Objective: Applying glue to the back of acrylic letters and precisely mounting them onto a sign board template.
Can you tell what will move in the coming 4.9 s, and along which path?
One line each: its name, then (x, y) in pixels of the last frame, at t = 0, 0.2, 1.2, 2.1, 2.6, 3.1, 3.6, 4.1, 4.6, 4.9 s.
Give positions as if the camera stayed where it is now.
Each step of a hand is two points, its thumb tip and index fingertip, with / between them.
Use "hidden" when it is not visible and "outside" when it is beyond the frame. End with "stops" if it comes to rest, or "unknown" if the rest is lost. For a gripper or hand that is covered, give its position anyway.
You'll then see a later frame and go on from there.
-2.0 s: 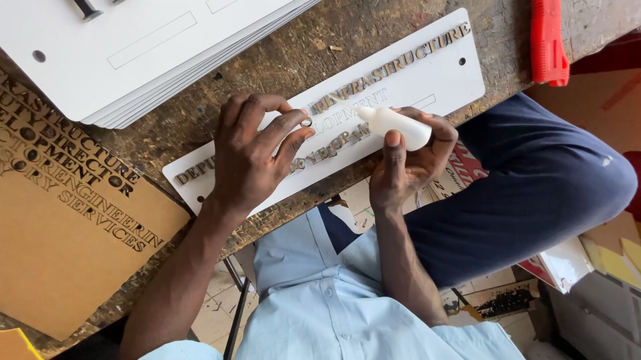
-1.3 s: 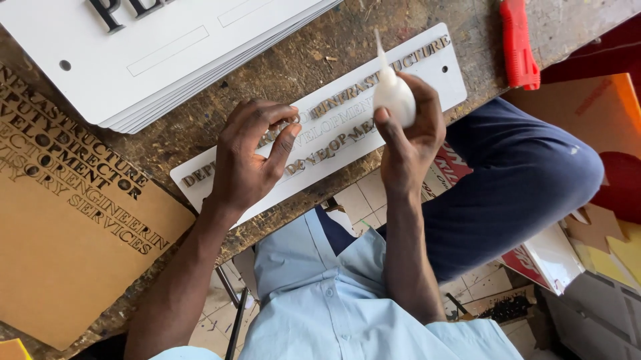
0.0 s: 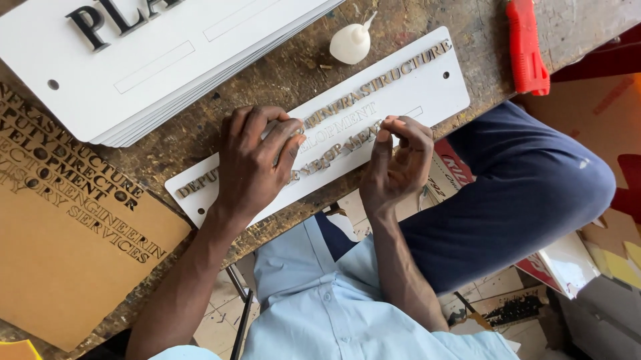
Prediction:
left hand: (301, 134)/(300, 124) (300, 133)/(300, 124) (297, 133)/(297, 122) (297, 132)/(299, 121) (297, 132)/(298, 120) (297, 133)/(299, 120) (297, 132)/(299, 121) (297, 133)/(299, 114) (286, 139)/(295, 106) (287, 142)/(295, 107)

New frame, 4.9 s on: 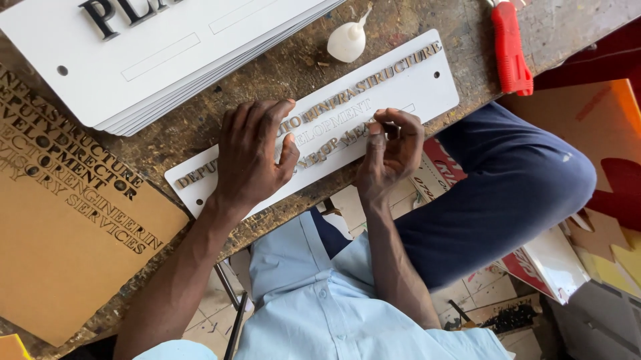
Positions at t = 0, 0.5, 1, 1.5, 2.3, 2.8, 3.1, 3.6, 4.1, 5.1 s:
white glue bottle: (347, 42) (347, 42) (350, 39) (394, 76) (401, 80) (372, 92) (367, 96) stops
acrylic letter R: (307, 116) (307, 116) (307, 116) (307, 116) (297, 112) (291, 112) stops
left hand: (285, 137)/(293, 102) (292, 140)/(294, 109) (312, 128)/(299, 97) (305, 133)/(301, 107) (291, 120)/(293, 111) (285, 118)/(289, 106) (286, 116)/(291, 104) stops
right hand: (378, 124)/(387, 111) (371, 82)/(415, 47) (348, 45)/(362, 22) (385, 83)/(413, 44) (396, 84)/(407, 57) (363, 94)/(378, 59) (357, 97)/(374, 62) stops

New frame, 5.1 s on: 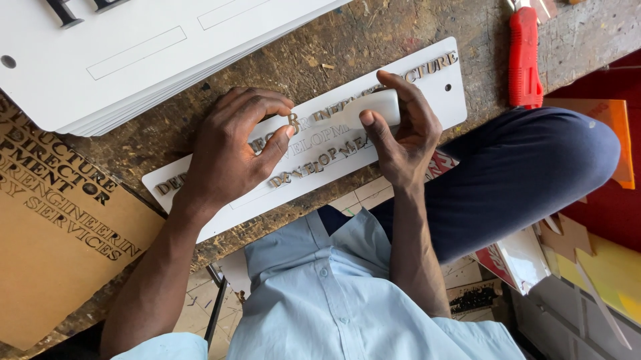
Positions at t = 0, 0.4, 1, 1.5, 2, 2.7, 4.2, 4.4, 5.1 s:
white glue bottle: (371, 110) (373, 110) (380, 109) (376, 108) (376, 108) (381, 110) (427, 102) (434, 102) (433, 101)
acrylic letter R: (293, 122) (294, 121) (293, 120) (293, 120) (293, 121) (297, 124) (304, 125) stops
left hand: (289, 127)/(292, 116) (291, 129)/(294, 116) (290, 127)/(296, 113) (291, 127)/(295, 113) (291, 127)/(294, 114) (292, 133)/(293, 120) (301, 134)/(301, 120) stops
right hand: (362, 115)/(384, 76) (365, 113)/(385, 73) (373, 110)/(394, 73) (368, 112)/(391, 75) (369, 111)/(391, 75) (372, 113)/(394, 76) (444, 106)/(446, 72) (452, 108)/(452, 72) (452, 107)/(450, 74)

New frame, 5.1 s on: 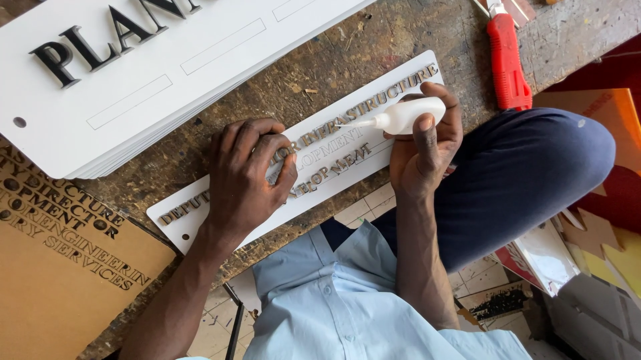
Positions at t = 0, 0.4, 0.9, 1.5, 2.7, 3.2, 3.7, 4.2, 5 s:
acrylic letter R: (292, 147) (293, 147) (293, 146) (293, 147) (294, 147) (293, 147) (293, 147) (294, 145) (294, 133)

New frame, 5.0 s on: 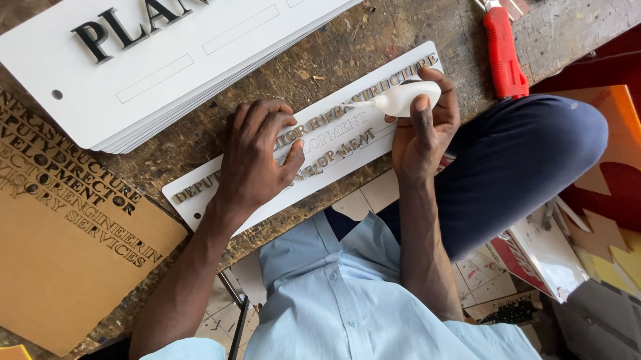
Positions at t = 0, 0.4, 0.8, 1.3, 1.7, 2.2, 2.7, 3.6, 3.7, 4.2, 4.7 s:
white glue bottle: (410, 99) (412, 98) (432, 105) (439, 109) (434, 82) (425, 90) stops
narrow white sign board: (309, 140) (309, 140) (309, 140) (302, 138) (302, 133) (298, 132) (298, 128) stops
left hand: (298, 143)/(295, 128) (317, 166)/(303, 114) (333, 187)/(324, 111) (316, 189)/(308, 97) (280, 121)/(299, 100) (224, 108)/(234, 91) (192, 106)/(194, 77) (264, 145)/(263, 91) (271, 131)/(268, 93) (314, 120)/(305, 99) (312, 115)/(308, 103)
right hand: (424, 101)/(425, 72) (427, 100)/(427, 73) (451, 110)/(447, 77) (460, 111)/(454, 81) (458, 79)/(448, 55) (447, 87)/(446, 69) (448, 84)/(445, 72) (443, 77)/(437, 66) stops

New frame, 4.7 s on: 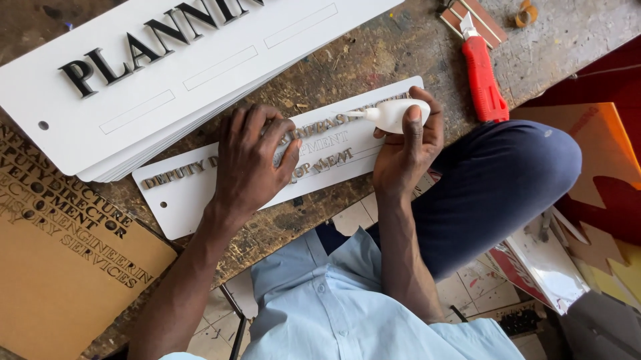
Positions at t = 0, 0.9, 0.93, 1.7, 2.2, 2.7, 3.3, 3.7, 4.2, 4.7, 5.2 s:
white glue bottle: (401, 115) (419, 113) (419, 113) (381, 116) (361, 124) (356, 124) (354, 124) (353, 124) (354, 125) (358, 124) (382, 119)
acrylic letter I: (305, 133) (319, 129) (320, 129) (293, 135) (268, 125) (269, 126) (259, 125) (263, 125) (263, 127) (271, 133) (287, 143)
bunch of small acrylic letters: (319, 127) (335, 125) (336, 126) (329, 128) stops
left hand: (295, 141)/(291, 131) (315, 134)/(316, 127) (316, 133)/(316, 127) (291, 141)/(293, 132) (266, 132)/(272, 120) (264, 130)/(273, 123) (261, 131)/(265, 118) (264, 133)/(267, 117) (262, 132)/(268, 119) (272, 141)/(277, 126) (287, 146)/(292, 137)
right hand: (416, 111)/(415, 92) (438, 109)/(435, 91) (438, 109)/(434, 91) (393, 109)/(395, 89) (359, 120)/(374, 96) (354, 121)/(368, 99) (352, 122)/(368, 100) (353, 121)/(369, 99) (354, 119)/(369, 99) (358, 123)/(373, 101) (389, 116)/(398, 94)

